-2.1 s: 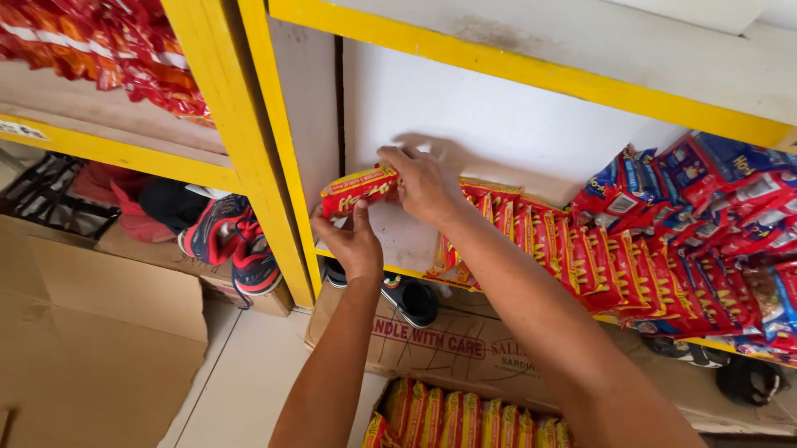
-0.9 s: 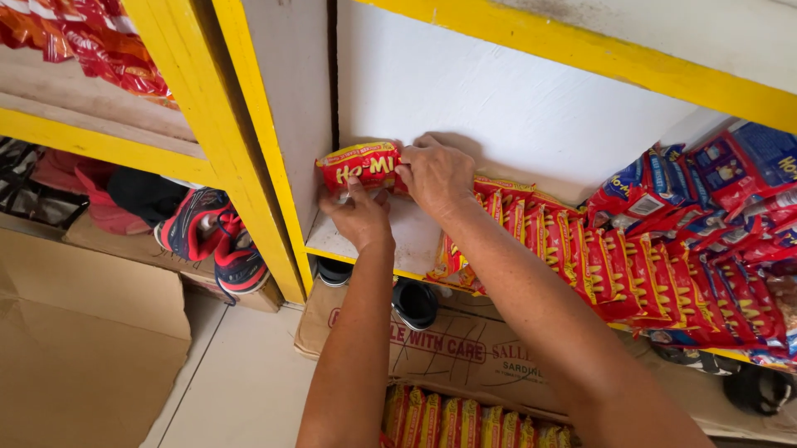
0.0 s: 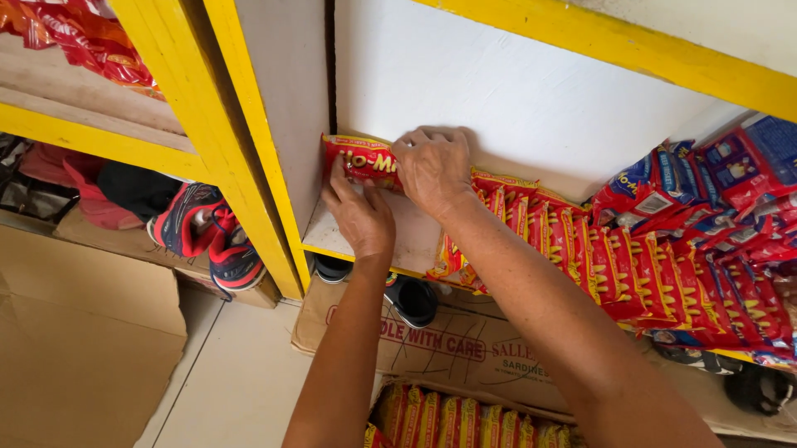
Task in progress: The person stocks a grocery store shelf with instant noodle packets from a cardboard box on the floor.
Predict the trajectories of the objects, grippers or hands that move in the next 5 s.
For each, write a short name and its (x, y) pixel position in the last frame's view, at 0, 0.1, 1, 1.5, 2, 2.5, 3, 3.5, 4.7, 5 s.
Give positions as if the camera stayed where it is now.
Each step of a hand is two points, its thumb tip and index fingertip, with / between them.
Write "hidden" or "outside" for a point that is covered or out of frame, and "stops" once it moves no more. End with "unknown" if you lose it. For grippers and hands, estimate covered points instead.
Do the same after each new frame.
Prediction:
red and yellow Ho-Mi noodle packet: hidden hidden hidden outside outside outside outside outside (433, 274) (447, 256)
left hand: (368, 182)/(339, 158) (366, 185)/(336, 153) (373, 198)/(351, 164) (454, 416)/(446, 379) outside outside outside outside (407, 297)/(393, 280) (418, 272)/(411, 257)
right hand: (403, 165)/(403, 153) (401, 168)/(402, 151) (439, 234)/(439, 204) outside outside outside outside outside (427, 308)/(426, 295) (437, 293)/(431, 285)

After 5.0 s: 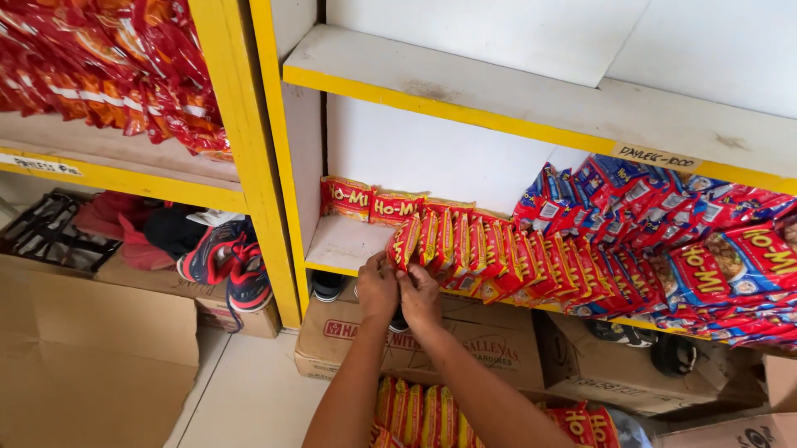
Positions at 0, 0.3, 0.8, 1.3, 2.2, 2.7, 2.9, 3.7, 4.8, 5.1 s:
red and yellow Ho-Mi noodle packet: hidden hidden hidden hidden outside outside outside outside (464, 422) (458, 401)
left hand: (387, 263)/(382, 254) (397, 263)/(392, 248) (403, 266)/(400, 242) (397, 272)/(401, 246) outside outside outside (455, 431)/(443, 415) (429, 398)/(429, 390) (424, 389)/(424, 382)
right hand: (399, 270)/(395, 266) (409, 270)/(406, 273) (409, 273)/(398, 278) (489, 389)/(479, 377) outside outside outside outside (523, 441)/(504, 437) (487, 447)/(476, 440)

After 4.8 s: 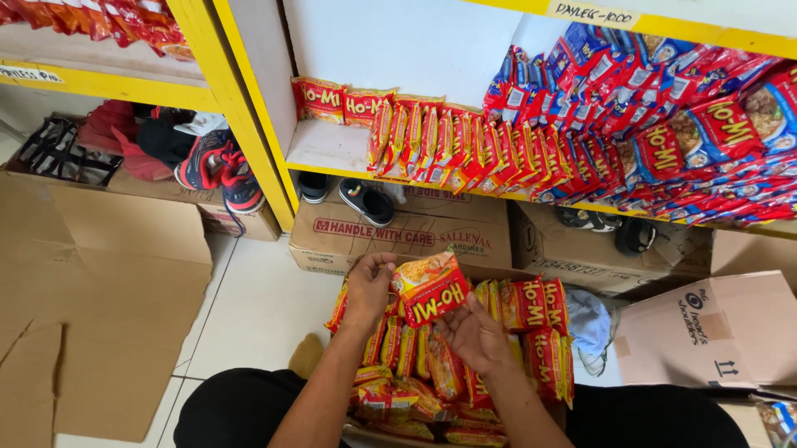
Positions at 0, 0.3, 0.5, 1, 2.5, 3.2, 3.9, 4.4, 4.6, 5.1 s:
red and yellow Ho-Mi noodle packet: (431, 289) (425, 273) (428, 255) (394, 204) (363, 141) (368, 137) stops
red and yellow Ho-Mi noodle packet: (339, 307) (339, 307) (339, 307) (339, 307) (339, 307) (339, 307) (339, 307) (381, 313) (385, 312) (433, 298)
left hand: (393, 264)/(395, 259) (388, 257)/(390, 252) (381, 256)/(381, 248) (376, 244)/(368, 228) (349, 165)/(342, 155) (353, 182)/(339, 152) (387, 286)/(382, 269) (367, 319)/(352, 311) (376, 317)/(356, 306) (406, 299)/(402, 295)
right hand: (472, 294)/(458, 293) (439, 296)/(432, 294) (436, 276)/(434, 261) (399, 227)/(414, 208) (360, 178)/(351, 150) (380, 212)/(375, 179) (455, 345)/(446, 326) (453, 346)/(445, 333) (451, 342)/(443, 329) (456, 325)/(449, 313)

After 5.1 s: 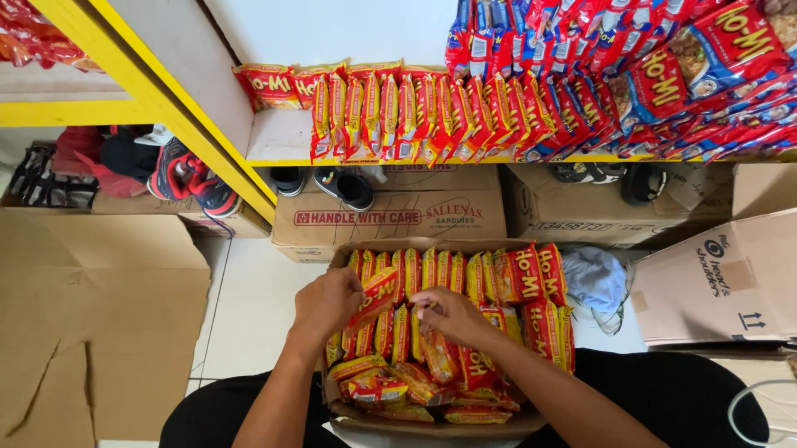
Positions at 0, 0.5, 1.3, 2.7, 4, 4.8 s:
red and yellow Ho-Mi noodle packet: (375, 296) (398, 285) (403, 275) (387, 247) (257, 124) (262, 114)
left hand: (358, 296)/(354, 293) (375, 280)/(366, 279) (374, 271)/(370, 250) (347, 251)/(329, 230) (262, 164)/(253, 137) (277, 161)/(262, 132)
right hand: (420, 315)/(415, 302) (428, 293)/(426, 281) (444, 275)/(441, 278) (420, 259)/(413, 259) (271, 168)/(269, 159) (267, 168)/(282, 157)

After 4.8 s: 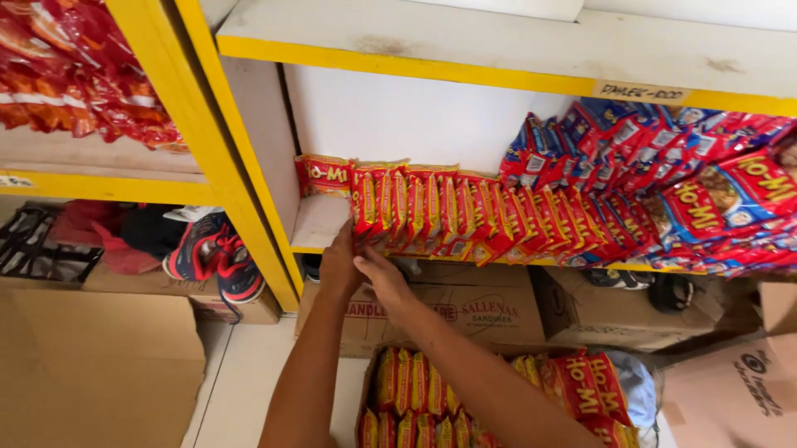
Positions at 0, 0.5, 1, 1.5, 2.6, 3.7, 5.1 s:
red and yellow Ho-Mi noodle packet: outside outside outside outside (555, 426) (540, 400) (540, 392)
left hand: (363, 247)/(351, 217) (362, 258)/(351, 226) (419, 307)/(385, 266) outside outside/(572, 440) (518, 424)/(492, 401) (500, 412)/(496, 412)
right hand: (361, 255)/(365, 242) (497, 378)/(490, 354) (558, 418)/(543, 398) (554, 420)/(545, 396) (557, 409)/(540, 377) (571, 375)/(553, 365) (584, 366)/(574, 369)

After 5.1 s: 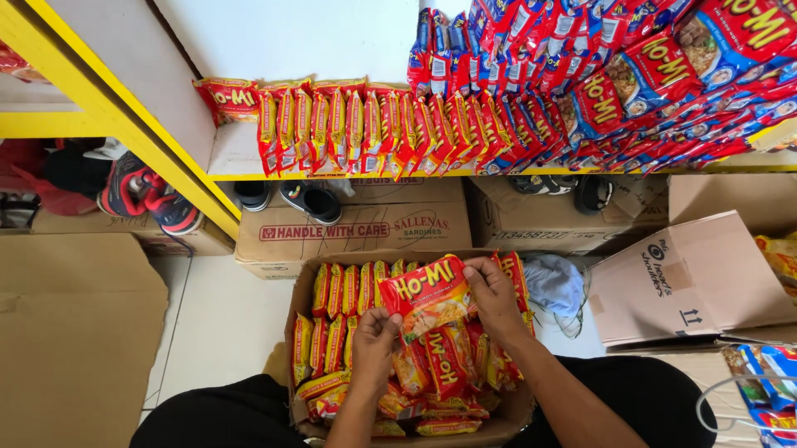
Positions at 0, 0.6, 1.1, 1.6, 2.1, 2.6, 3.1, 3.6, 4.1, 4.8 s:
red and yellow Ho-Mi noodle packet: (427, 295) (409, 286) (315, 208) (229, 148) (238, 135) (250, 132) stops
left hand: (395, 315)/(394, 316) (366, 293)/(365, 287) (329, 264)/(298, 228) (244, 189)/(220, 181) (237, 176)/(225, 157) (249, 170)/(226, 136) (256, 169)/(222, 141) (288, 219)/(241, 173) (428, 399)/(422, 379) (444, 372)/(436, 367)
right hand: (467, 269)/(461, 273) (450, 278)/(441, 270) (330, 213)/(334, 212) (229, 185)/(233, 179) (234, 177)/(239, 169) (256, 172)/(252, 163) (322, 239)/(321, 228) (446, 307)/(438, 301) (459, 355)/(442, 325) (465, 364)/(458, 331)

